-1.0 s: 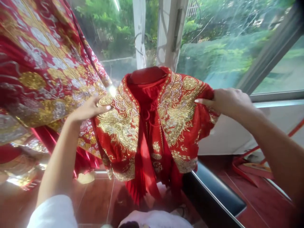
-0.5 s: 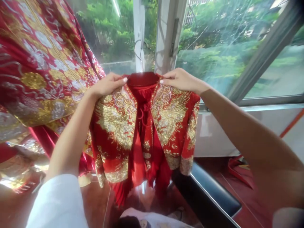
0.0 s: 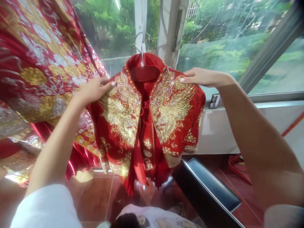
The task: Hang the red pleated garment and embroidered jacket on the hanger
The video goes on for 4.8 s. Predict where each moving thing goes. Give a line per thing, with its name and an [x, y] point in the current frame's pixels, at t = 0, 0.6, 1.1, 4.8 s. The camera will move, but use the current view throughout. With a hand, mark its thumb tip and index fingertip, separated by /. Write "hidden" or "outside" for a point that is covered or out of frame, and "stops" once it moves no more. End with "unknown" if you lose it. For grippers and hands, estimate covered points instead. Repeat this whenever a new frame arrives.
red jacket with gold embroidery: [147, 120] [149, 116] [147, 112] [151, 113]
left hand: [117, 86]/[111, 91] [117, 118]/[103, 107] [127, 164]/[131, 160] [146, 171]/[143, 166]

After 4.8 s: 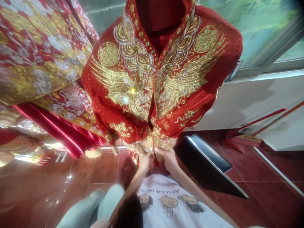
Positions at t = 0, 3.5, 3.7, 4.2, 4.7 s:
red jacket with gold embroidery: [154, 89] [152, 95] [152, 98] [151, 101] [157, 100]
left hand: [151, 148]/[147, 144] [149, 146]/[148, 142] [106, 53]/[102, 46] [102, 39]/[91, 57] [106, 49]/[100, 65]

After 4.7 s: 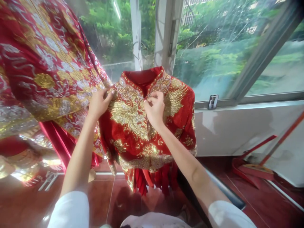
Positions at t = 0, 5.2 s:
red jacket with gold embroidery: [148, 124] [201, 179]
red pleated skirt with gold trim: [148, 180] [142, 126]
left hand: [114, 92]/[108, 99] [107, 105]/[99, 94]
right hand: [145, 102]/[150, 97] [185, 166]/[187, 171]

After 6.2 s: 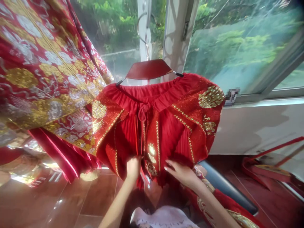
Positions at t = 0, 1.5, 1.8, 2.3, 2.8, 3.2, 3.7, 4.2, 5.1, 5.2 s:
red pleated skirt with gold trim: [152, 127] [154, 135] [153, 136] [153, 135] [154, 133] [153, 132] [154, 132] [151, 130] stops
left hand: [144, 154]/[144, 161] [147, 133]/[143, 136] [137, 121]/[136, 125] [143, 121]/[142, 120] [151, 115]/[152, 111] [145, 113]/[146, 112] stops

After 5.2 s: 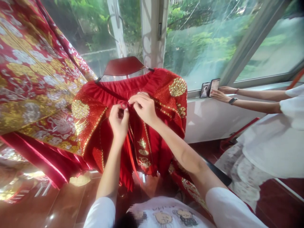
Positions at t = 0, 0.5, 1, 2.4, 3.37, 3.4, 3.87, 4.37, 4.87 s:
left hand: [126, 108]/[126, 109] [127, 108]/[128, 109] [128, 108]/[127, 106] [128, 112]/[128, 115] [126, 116]/[129, 118] [125, 114]/[129, 116] [127, 107]/[130, 110] [131, 110]/[131, 111] [128, 113]/[131, 111]
right hand: [133, 103]/[126, 105] [130, 104]/[125, 105] [132, 104]/[126, 104] [142, 138]/[145, 142] [130, 109]/[129, 110] [130, 108]/[129, 110] [131, 109]/[129, 109] [132, 112]/[136, 114] [131, 112]/[137, 114]

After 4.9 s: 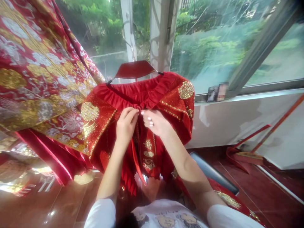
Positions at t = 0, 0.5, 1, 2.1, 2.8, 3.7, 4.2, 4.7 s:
left hand: [137, 114]/[139, 112] [133, 112]/[134, 111] [136, 108]/[137, 107] [135, 109]/[136, 107] [136, 107]/[137, 107] [137, 109]/[138, 110] [137, 110]/[138, 111] [142, 111]/[141, 111]
right hand: [140, 113]/[146, 115] [140, 112]/[140, 112] [142, 110]/[139, 112] [138, 111]/[137, 111] [139, 107]/[136, 109] [141, 110]/[139, 111] [143, 114]/[140, 114] [147, 114]/[144, 117]

